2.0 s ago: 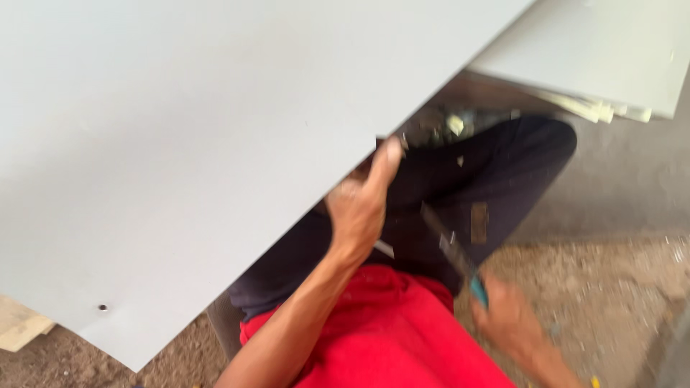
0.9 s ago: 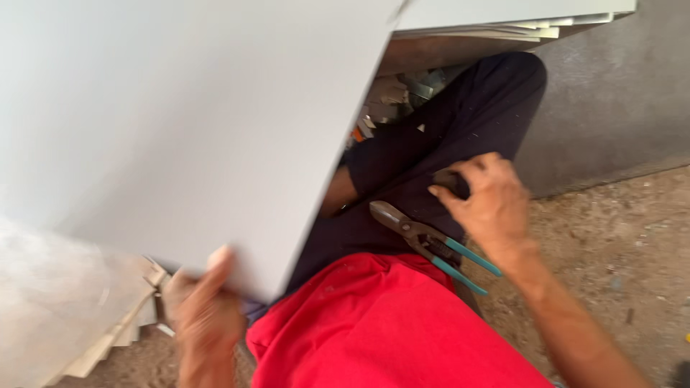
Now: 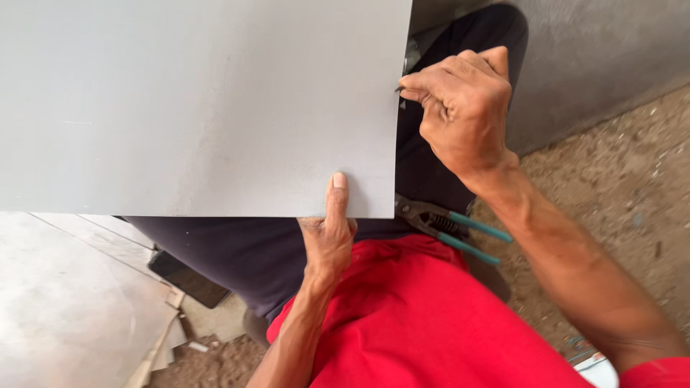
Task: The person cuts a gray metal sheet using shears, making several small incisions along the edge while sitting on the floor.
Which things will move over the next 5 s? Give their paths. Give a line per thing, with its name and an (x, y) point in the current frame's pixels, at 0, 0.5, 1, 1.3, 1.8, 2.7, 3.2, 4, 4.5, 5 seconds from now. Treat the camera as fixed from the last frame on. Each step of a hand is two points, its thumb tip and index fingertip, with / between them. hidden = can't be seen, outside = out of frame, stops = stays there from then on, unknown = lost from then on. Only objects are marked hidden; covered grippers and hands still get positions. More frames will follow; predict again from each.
large gray metal sheet: (205, 102) (197, 103) (198, 123) (210, 118) (215, 112) (307, 95) (328, 93) (290, 99) (182, 150) (168, 170)
teal-handled metal shears: (440, 224) (440, 224) (440, 224) (440, 224) (440, 224) (470, 238) (473, 196) (463, 244) (354, 208) (326, 210)
small brown metal marking gauge: (401, 88) (423, 78) (404, 62) (408, 52) (415, 35) (417, 134) stops
left hand: (338, 178)/(346, 191) (335, 174)/(345, 194) (339, 171)/(346, 193) (336, 161)/(339, 166) (344, 162)/(353, 181) (413, 137)/(413, 137) (442, 136)/(441, 135) (351, 153)/(339, 134) (222, 241)/(224, 232) (211, 244)/(220, 239)
right hand: (424, 104)/(413, 105) (435, 88)/(420, 69) (407, 66)/(401, 66) (398, 223)/(391, 220) (421, 43)/(409, 42) (480, 259)/(478, 248) (482, 262)/(457, 241) (467, 252)/(458, 248) (391, 253)/(371, 228) (352, 246)/(352, 237)

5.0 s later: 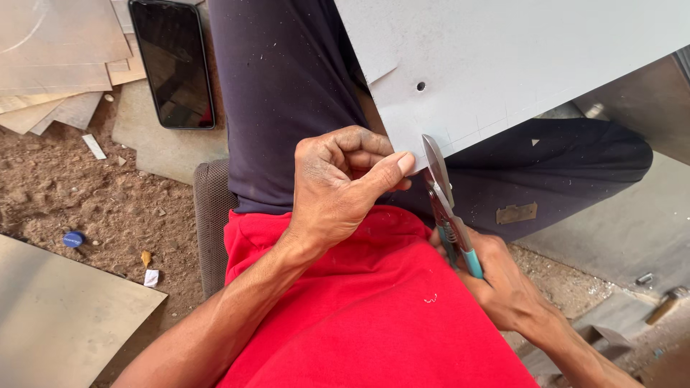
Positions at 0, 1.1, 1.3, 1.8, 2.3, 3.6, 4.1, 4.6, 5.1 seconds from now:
large gray metal sheet: (485, 59) (503, 22) (518, 19) (473, 3) outside (600, 113) (585, 119) (576, 122) (489, 34)
teal-handled metal shears: (446, 210) (461, 186) (453, 189) (477, 238) (413, 138) (549, 277) (570, 272) (584, 264) (481, 234)
rectangular gray metal offcut: hidden (397, 163) (352, 147) (382, 144) (411, 142) stops
left hand: (406, 157)/(401, 155) (424, 179)/(410, 176) (383, 154)/(376, 132) (444, 147)/(440, 156) (269, 84)/(278, 40) (624, 235)/(612, 227) (590, 234)/(575, 228) (598, 239)/(586, 234) (476, 151)/(460, 136)
right hand: (452, 263)/(441, 250) (470, 238)/(466, 235) (468, 241)/(465, 244) (473, 274)/(465, 270) (451, 210)/(420, 177) (497, 315)/(492, 270) (524, 312)/(521, 268) (529, 298)/(520, 277) (500, 274)/(502, 271)

